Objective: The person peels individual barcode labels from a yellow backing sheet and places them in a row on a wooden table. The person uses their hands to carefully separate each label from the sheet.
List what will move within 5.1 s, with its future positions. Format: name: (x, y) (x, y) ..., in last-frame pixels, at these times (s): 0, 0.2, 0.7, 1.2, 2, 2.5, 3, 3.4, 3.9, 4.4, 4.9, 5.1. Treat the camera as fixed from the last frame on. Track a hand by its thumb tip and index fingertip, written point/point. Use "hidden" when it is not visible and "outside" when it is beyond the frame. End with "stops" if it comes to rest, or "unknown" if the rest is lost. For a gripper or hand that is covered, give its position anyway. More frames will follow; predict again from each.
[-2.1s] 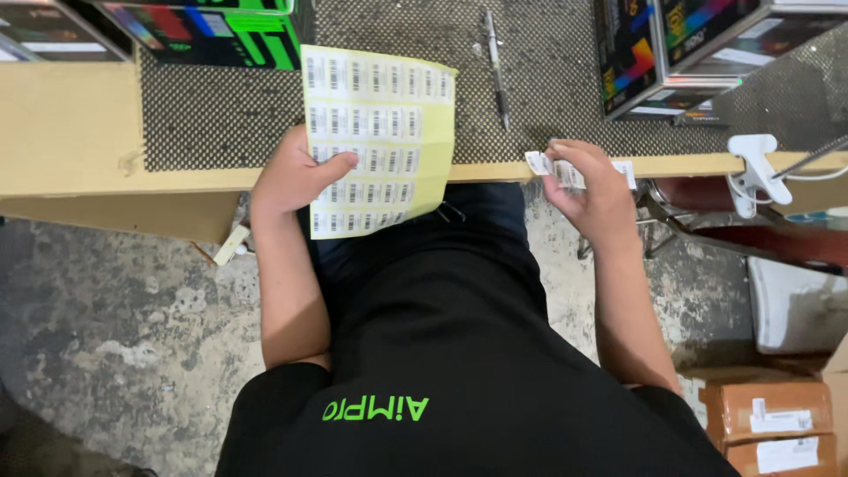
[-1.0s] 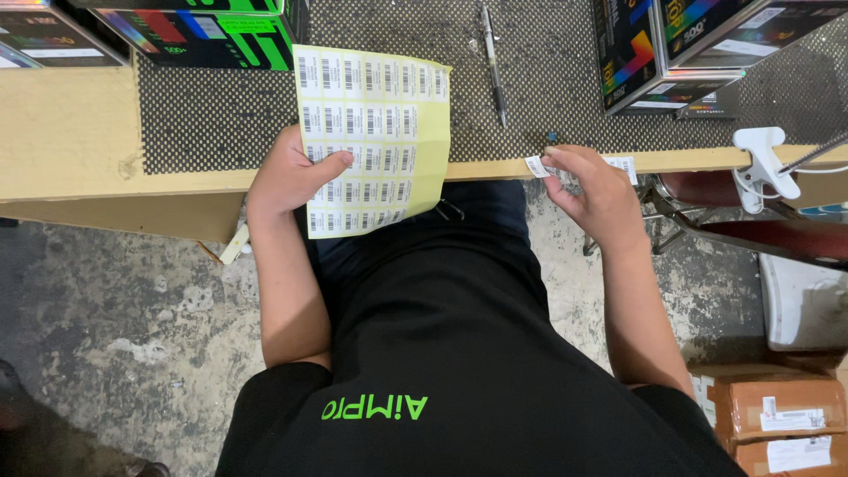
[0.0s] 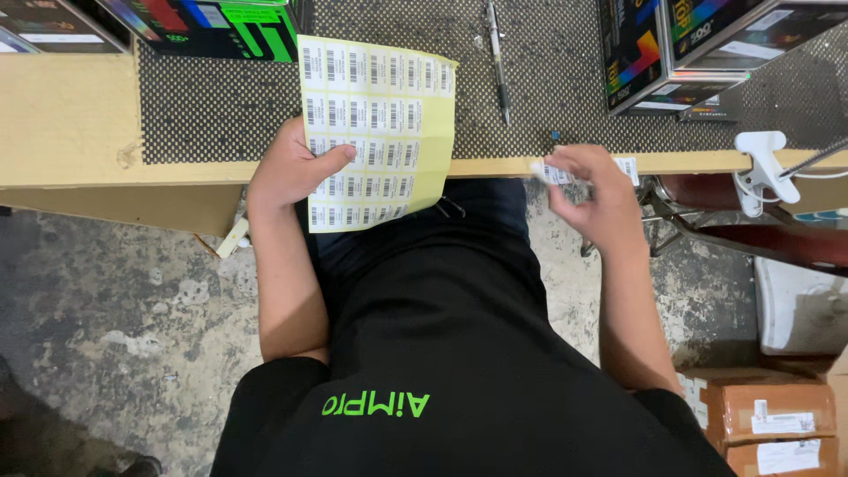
white barcode label: (439, 77) (438, 78) (440, 75) (440, 75) (437, 76) (432, 77) (439, 84) (436, 91) (451, 96) (447, 90) (456, 91) (520, 58)
white barcode label: (391, 212) (391, 213) (392, 212) (392, 211) (390, 213) (386, 213) (374, 212) (378, 212) hidden hidden hidden hidden
left hand: (358, 153)/(368, 131) (358, 154)/(367, 130) (357, 152)/(368, 128) (358, 151)/(369, 128) (357, 151)/(366, 129) (360, 154)/(367, 132) (359, 159)/(366, 138) (362, 159)/(371, 136) (362, 161)/(373, 140) stops
right hand: (552, 191)/(555, 159) (543, 183)/(541, 159) (545, 188)/(543, 164) (542, 187)/(543, 166) (534, 204)/(533, 171) (540, 178)/(543, 146) (452, 128)/(458, 86) (444, 122)/(442, 100) (448, 143)/(454, 98) (445, 110)/(454, 98) (450, 105)/(459, 102) (531, 62)/(544, 83)

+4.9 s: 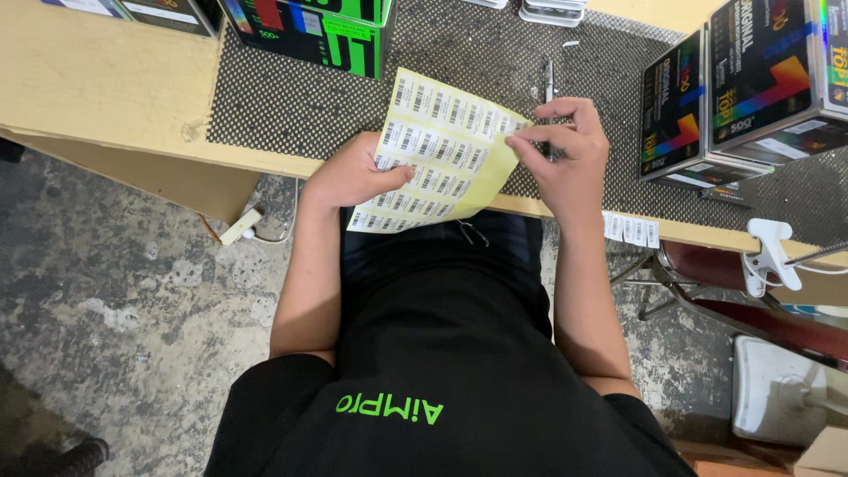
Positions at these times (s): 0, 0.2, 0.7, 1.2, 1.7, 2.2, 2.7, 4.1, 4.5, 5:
white barcode label: (518, 130) (580, 113) (558, 210) (556, 208) (553, 208) stops
right hand: (510, 141)/(519, 141) (590, 118)/(598, 139) (559, 221)/(565, 208) (557, 218)/(566, 202) (554, 219)/(566, 202) (549, 221)/(562, 206) (547, 226)/(559, 208) (543, 229)/(558, 202) (547, 224)/(557, 203) (545, 229)/(547, 215)

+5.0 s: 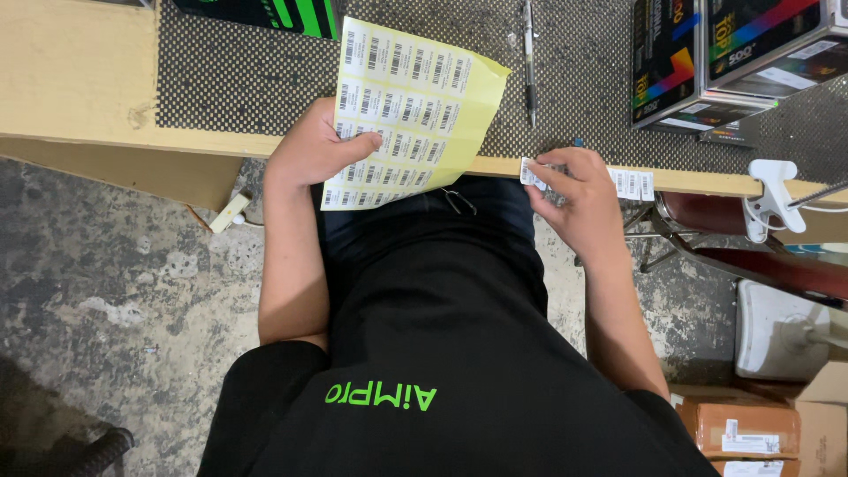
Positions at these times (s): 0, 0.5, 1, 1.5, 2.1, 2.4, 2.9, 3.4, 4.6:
yellow barcode label sheet: (408, 114) (408, 114) (408, 114) (409, 114) (408, 114) (407, 114) (407, 120) (406, 120) (412, 40)
white barcode label: (387, 197) (387, 197) (388, 199) (388, 198) (387, 199) (386, 198) (385, 198) (385, 198) (421, 116)
white barcode label: (425, 150) (426, 149) (425, 149) (426, 149) (424, 150) (424, 149) (422, 150) (423, 149) (426, 70)
left hand: (386, 145)/(399, 122) (390, 144)/(402, 123) (388, 145)/(400, 124) (388, 143)/(400, 123) (385, 144)/(399, 122) (387, 140)/(400, 122) (382, 144)/(393, 123) (377, 146)/(392, 121) (385, 160)/(378, 100)
right hand: (529, 193)/(530, 178) (529, 193)/(526, 179) (530, 195)/(524, 170) (524, 199)/(516, 174) (548, 201)/(549, 152) (587, 201)/(584, 160) (621, 208)/(610, 168) (660, 220)/(644, 204) (478, 94)/(474, 50)

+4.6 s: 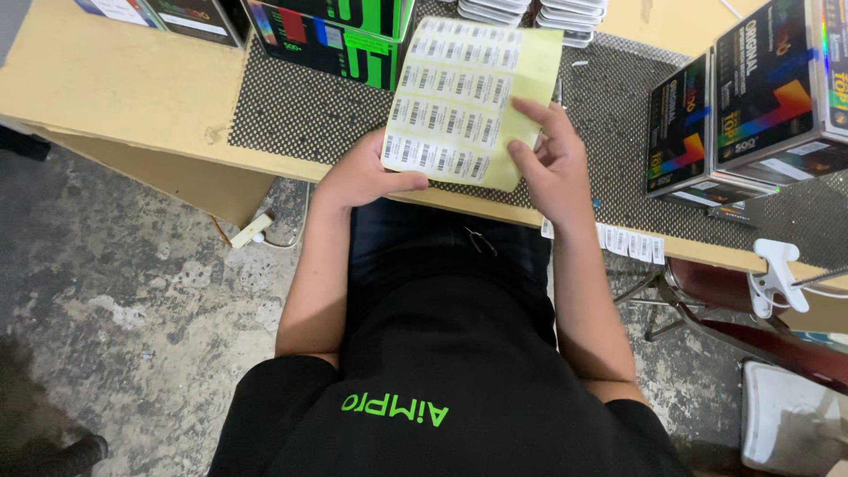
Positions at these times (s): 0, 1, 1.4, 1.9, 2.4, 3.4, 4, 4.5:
yellow barcode label sheet: (470, 103) (471, 116) (456, 108) (454, 111) (454, 112) (465, 117) stops
white barcode label: (469, 166) (473, 154) (456, 143) (455, 154) (462, 160) (532, 168) (537, 218) (537, 220)
white barcode label: (480, 129) (485, 120) (470, 111) (466, 124) (467, 128) (478, 137) stops
left hand: (432, 199)/(433, 147) (459, 180)/(459, 175) (441, 167)/(442, 165) (453, 177)/(451, 176) (452, 182)/(451, 175) (450, 185)/(449, 174) (446, 184)/(444, 186) (447, 184)/(446, 183)
right hand: (520, 153)/(521, 117) (490, 160)/(507, 142) (472, 175)/(528, 133) (452, 179)/(460, 159) (459, 178)/(459, 159) (530, 179)/(537, 181) (536, 232)/(557, 206) (533, 232)/(558, 206)

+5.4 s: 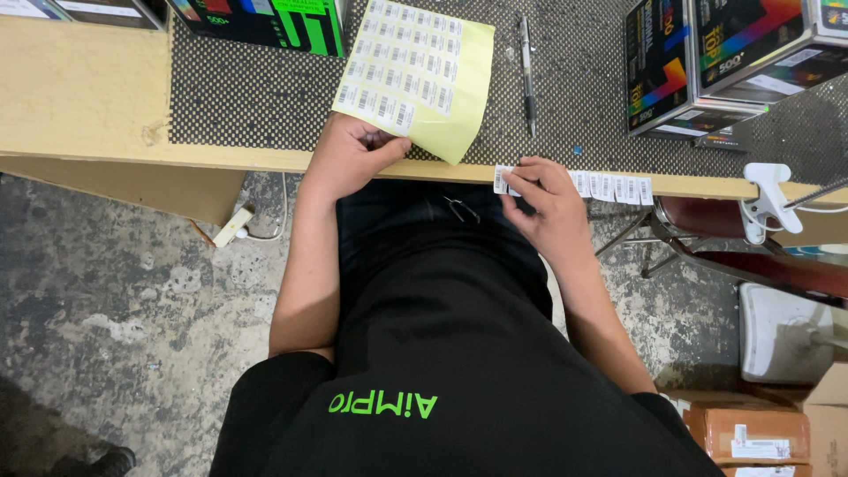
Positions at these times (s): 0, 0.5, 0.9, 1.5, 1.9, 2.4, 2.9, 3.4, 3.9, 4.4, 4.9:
yellow barcode label sheet: (417, 77) (419, 76) (419, 77) (419, 79) (420, 78) (418, 79) (419, 79) (420, 78) (418, 76) (412, 76) (422, 96)
left hand: (412, 150)/(410, 151) (413, 148)/(412, 148) (414, 147)/(412, 149) (412, 148)/(411, 148) (411, 149)/(413, 150) (412, 149)/(413, 148) (413, 147)/(415, 148) (413, 147)/(413, 149) (414, 148)/(412, 150) (412, 149)/(407, 137) (396, 159)/(397, 135)
right hand: (505, 199)/(507, 186) (505, 199)/(504, 182) (503, 203)/(498, 179) (510, 204)/(498, 184) (509, 208)/(498, 186) (503, 209)/(500, 174) (503, 208)/(506, 175) (502, 207)/(507, 172) (515, 202)/(516, 175) (453, 163)/(478, 82) (448, 137)/(460, 83)

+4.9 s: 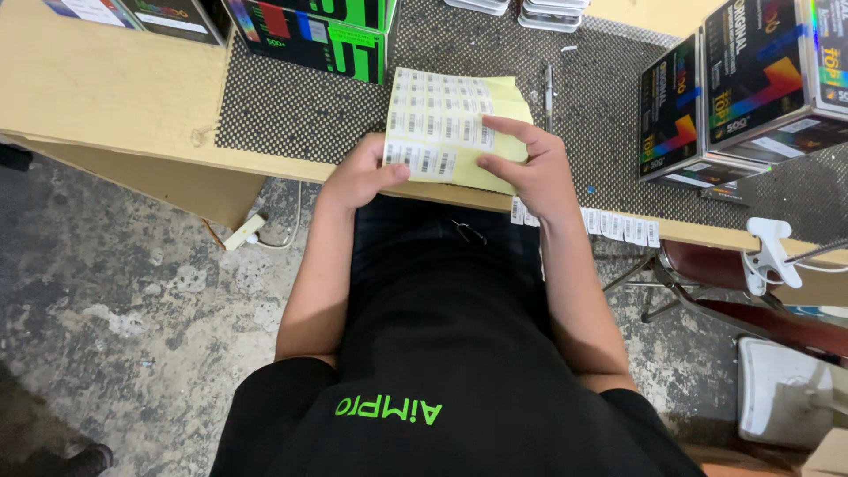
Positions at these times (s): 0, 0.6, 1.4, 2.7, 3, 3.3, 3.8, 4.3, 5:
yellow barcode label sheet: (457, 127) (452, 117) (452, 109) (454, 113) stops
white barcode label: (477, 133) (474, 136) (480, 137) (558, 143) (506, 206) (502, 198) (505, 201) (502, 201) (498, 203)
left hand: (428, 181)/(430, 160) (441, 160)/(450, 164) (435, 166)/(451, 147) (435, 166)/(449, 154) (442, 160)/(446, 181) stops
right hand: (477, 166)/(492, 119) (466, 171)/(475, 130) (477, 164)/(480, 134) (550, 150)/(555, 158) (511, 220)/(517, 204) (506, 211)/(520, 178) (509, 215)/(526, 181) (505, 214)/(523, 184) (498, 219)/(510, 189)

